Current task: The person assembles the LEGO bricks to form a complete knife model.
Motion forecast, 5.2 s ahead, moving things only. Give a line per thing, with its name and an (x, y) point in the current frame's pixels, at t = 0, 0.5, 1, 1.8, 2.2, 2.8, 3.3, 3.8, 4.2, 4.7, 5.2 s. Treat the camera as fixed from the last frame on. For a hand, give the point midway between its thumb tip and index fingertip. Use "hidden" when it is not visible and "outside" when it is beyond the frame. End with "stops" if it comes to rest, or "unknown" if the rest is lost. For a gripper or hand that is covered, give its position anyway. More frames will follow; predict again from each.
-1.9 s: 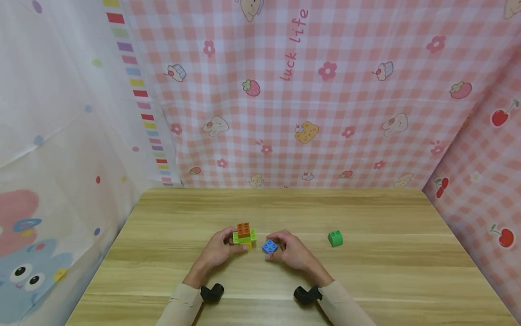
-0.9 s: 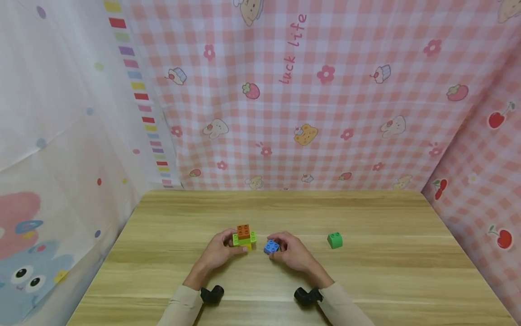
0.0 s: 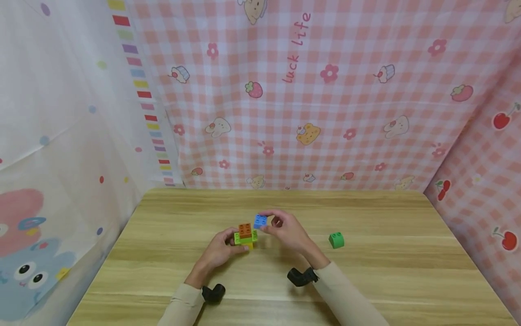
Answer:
blue square brick: (260, 222) (245, 224) stops
right hand: (259, 220) (244, 221) stops

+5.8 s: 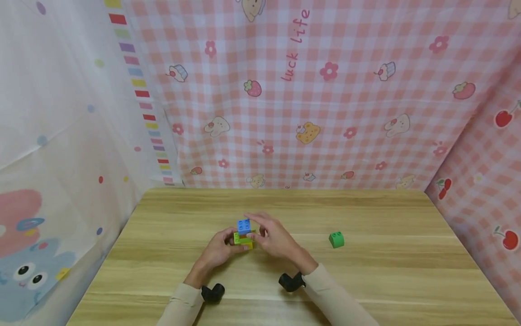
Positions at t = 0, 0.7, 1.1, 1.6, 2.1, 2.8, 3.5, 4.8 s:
green curved brick: (336, 239) (336, 239) (336, 239) (337, 238) (338, 237) (311, 227) (277, 216) (242, 219)
right hand: (245, 222) (293, 218) (321, 224) (329, 230) (330, 232) (307, 224) (274, 213) (241, 217)

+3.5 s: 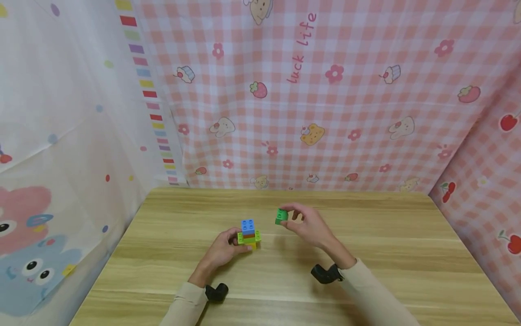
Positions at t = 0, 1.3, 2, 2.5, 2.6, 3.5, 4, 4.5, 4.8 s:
yellow, lime and orange brick stack: (249, 238) (249, 239) (249, 240) (249, 239) (249, 239) (249, 240) (253, 239) (268, 240) (278, 247)
blue square brick: (248, 226) (248, 230) (248, 231) (248, 231) (249, 231) (248, 231) (253, 226) (270, 220) (277, 226)
green curved brick: (282, 216) (247, 219) (247, 220) (247, 220) (247, 220) (247, 222) (252, 215) (270, 210) (277, 216)
left hand: (249, 239) (249, 237) (250, 238) (249, 238) (249, 238) (250, 237) (252, 230) (263, 229) (274, 234)
right hand: (279, 213) (245, 217) (246, 217) (246, 218) (246, 218) (248, 221) (254, 216) (271, 214) (278, 219)

